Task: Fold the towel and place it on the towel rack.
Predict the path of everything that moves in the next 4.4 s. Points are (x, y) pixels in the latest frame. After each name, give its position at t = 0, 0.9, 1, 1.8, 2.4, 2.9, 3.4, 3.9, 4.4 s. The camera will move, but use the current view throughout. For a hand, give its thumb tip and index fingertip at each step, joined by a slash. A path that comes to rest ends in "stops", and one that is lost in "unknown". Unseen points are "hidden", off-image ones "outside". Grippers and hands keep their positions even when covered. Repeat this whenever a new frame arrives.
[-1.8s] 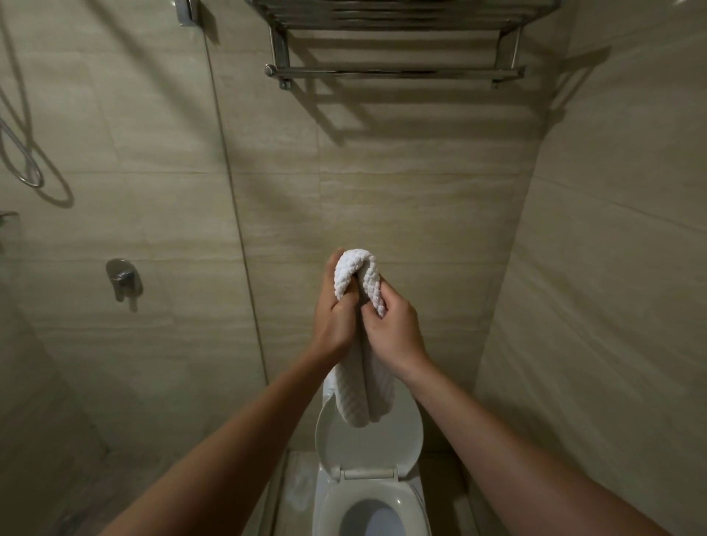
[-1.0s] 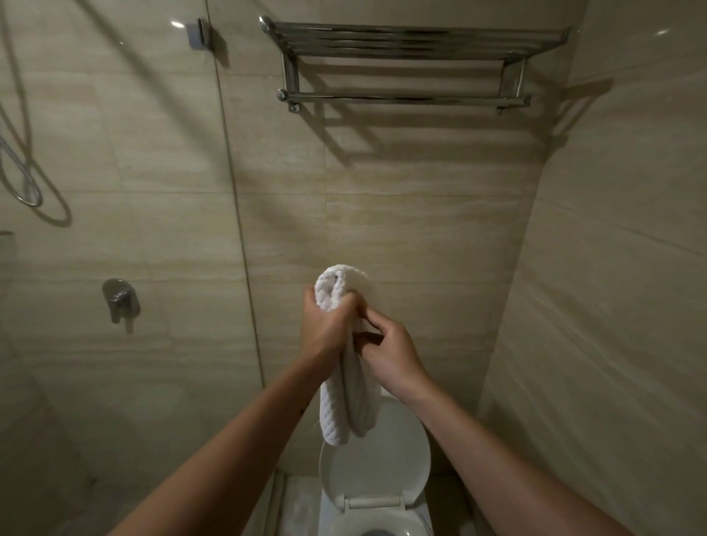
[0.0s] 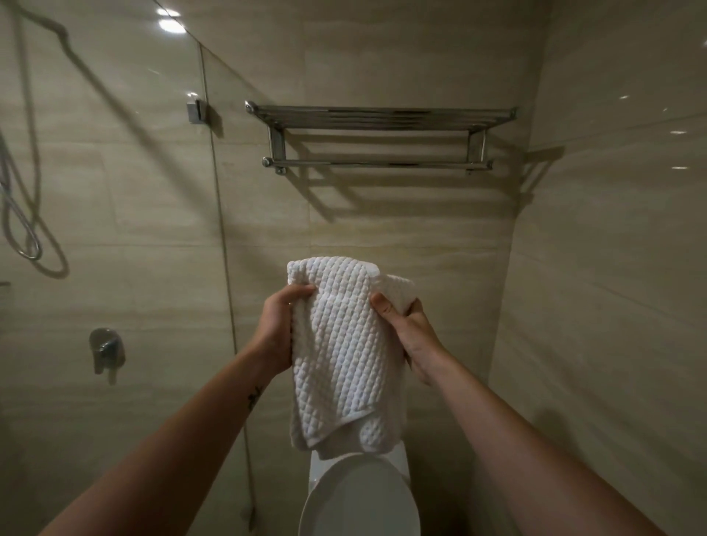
white waffle-textured towel: (349, 354) (342, 255) (339, 237) (334, 164) (327, 112) (327, 85) (333, 110) stops
left hand: (316, 296)/(332, 298) (322, 199)/(312, 200) (313, 187)/(303, 186) (306, 109)/(282, 100) (301, 48)/(273, 39) (306, 40)/(284, 25) (309, 84)/(291, 69) (327, 68)/(323, 90) (328, 74)/(318, 97)
right hand: (370, 301)/(390, 295) (370, 211)/(395, 188) (364, 198)/(397, 164) (358, 125)/(358, 91) (352, 77)/(346, 35) (355, 61)/(349, 29) (348, 90)/(356, 67) (332, 70)/(333, 92) (328, 81)/(332, 94)

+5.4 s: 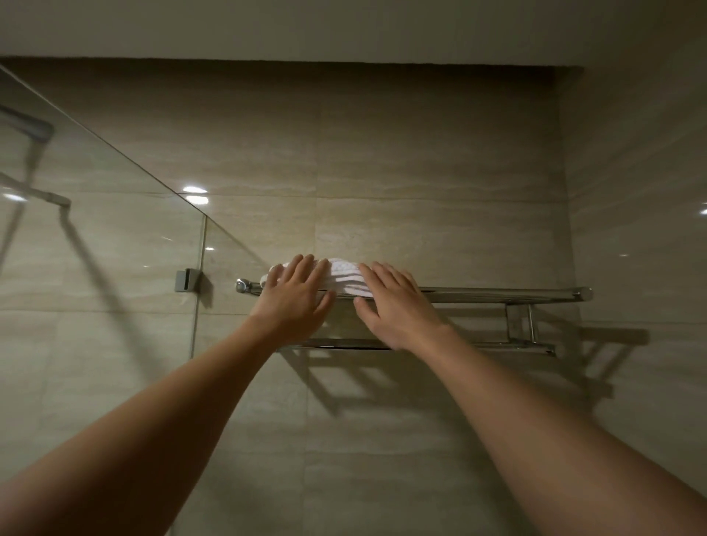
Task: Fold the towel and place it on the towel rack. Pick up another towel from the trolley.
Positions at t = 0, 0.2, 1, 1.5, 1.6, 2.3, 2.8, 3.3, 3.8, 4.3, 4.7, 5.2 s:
left hand: (332, 289)/(324, 257) (338, 323)/(331, 274) (294, 525)/(296, 405) unknown
right hand: (357, 295)/(363, 261) (358, 319)/(361, 278) (347, 518)/(357, 415) unknown

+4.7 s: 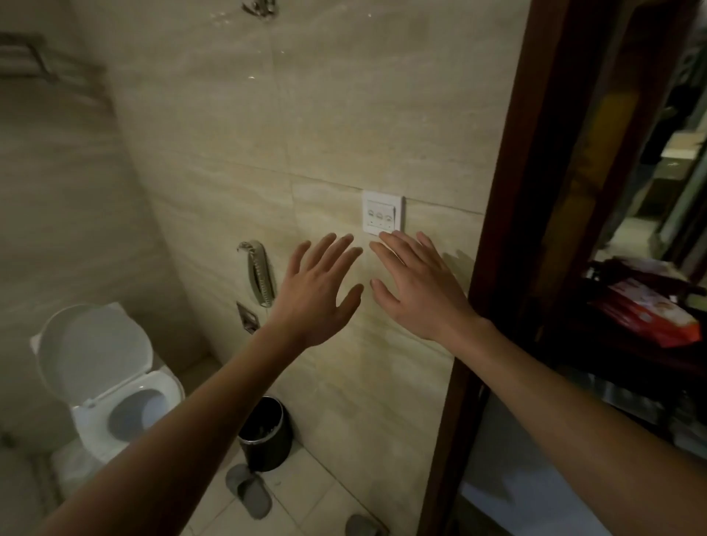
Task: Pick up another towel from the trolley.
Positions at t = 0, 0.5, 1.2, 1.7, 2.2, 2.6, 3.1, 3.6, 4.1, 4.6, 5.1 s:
left hand: (364, 288)/(358, 250) (440, 345)/(444, 306) (637, 365)/(645, 327) (653, 330)/(657, 296) (615, 260)/(612, 237) (581, 241)/(576, 220) (532, 222)/(525, 203) (473, 210)/(464, 197) (418, 199)/(412, 188) (411, 200)/(404, 191) (370, 194)/(365, 187)
right hand: (374, 280)/(376, 242) (461, 335)/(464, 298) (665, 371)/(659, 337) (685, 331)/(678, 301) (639, 262)/(635, 241) (596, 233)/(588, 218) (542, 211)/(531, 198) (485, 202)/(475, 193) (429, 194)/(424, 184) (422, 195)/(417, 186) (377, 190)/(373, 182)

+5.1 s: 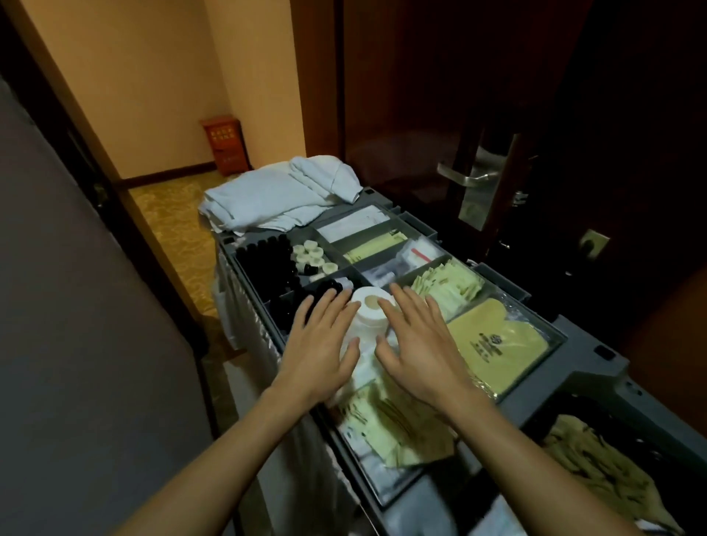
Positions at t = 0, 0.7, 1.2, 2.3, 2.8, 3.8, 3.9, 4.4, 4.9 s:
white embossed waffle towel: (327, 178) (327, 178) (327, 178) (327, 178) (327, 178) (323, 169) (320, 165) (298, 155) (285, 158)
left hand: (358, 335)/(354, 298) (312, 280)/(310, 248) (307, 258)/(306, 230) (273, 203)/(277, 186) (273, 184)/(277, 172) (292, 170)/(288, 159) (292, 167)/(288, 157) (267, 144)/(270, 131) (254, 145)/(263, 141)
right hand: (379, 334)/(381, 293) (325, 276)/(331, 243) (322, 254)/(330, 228) (282, 188)/(290, 168) (286, 176)/(293, 158) (298, 166)/(298, 161) (296, 164)/(294, 156) (275, 155)/(284, 144) (266, 162)/(272, 149)

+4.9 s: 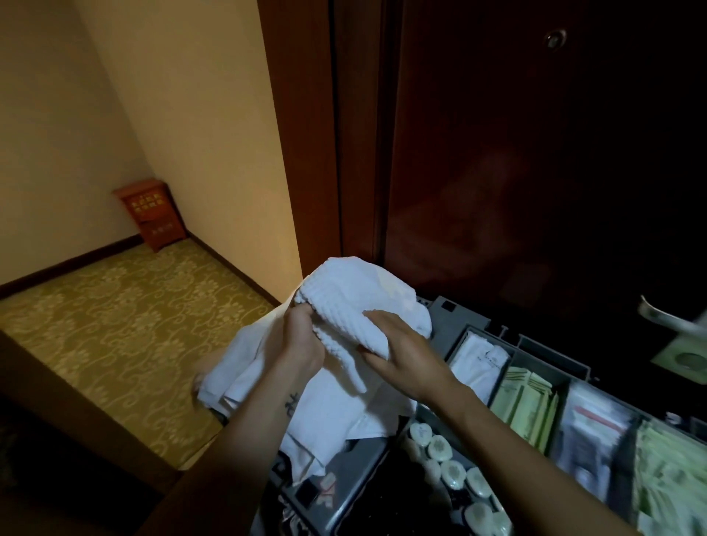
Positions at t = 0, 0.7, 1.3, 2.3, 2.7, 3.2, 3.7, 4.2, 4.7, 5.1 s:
white embossed waffle towel: (356, 304) (401, 344) (481, 392) (465, 340) (557, 356) outside outside outside outside outside
left hand: (320, 310)/(331, 295) (387, 318)/(375, 320) (520, 365)/(492, 364) (471, 277)/(463, 279) (694, 305)/(674, 331) outside outside outside unknown
right hand: (367, 349)/(363, 317) (481, 298)/(473, 290) (588, 371)/(582, 323) (562, 392)/(533, 332) (687, 408)/(677, 331) outside outside outside unknown

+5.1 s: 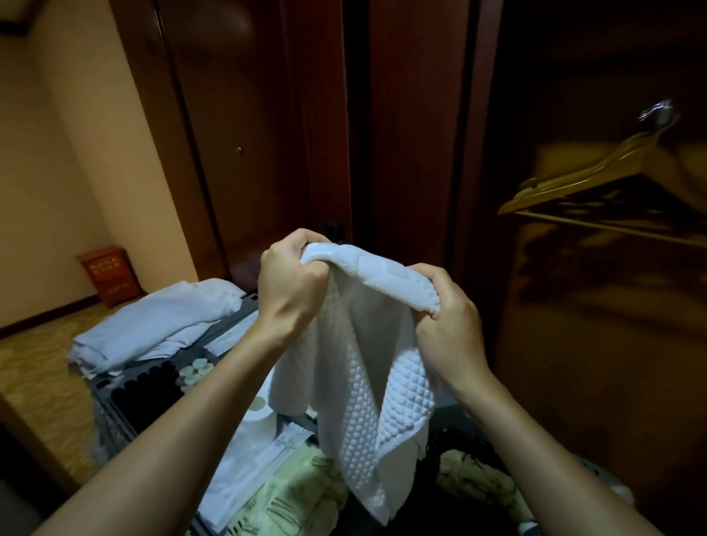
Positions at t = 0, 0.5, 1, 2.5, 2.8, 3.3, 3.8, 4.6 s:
white embossed waffle towel: (359, 359) (351, 345) (408, 371) outside hidden hidden hidden hidden
left hand: (312, 264)/(333, 249) (310, 271)/(331, 257) (349, 297)/(368, 256) unknown
right hand: (422, 314)/(405, 274) (397, 309)/(390, 275) (452, 329)/(446, 284) outside unknown

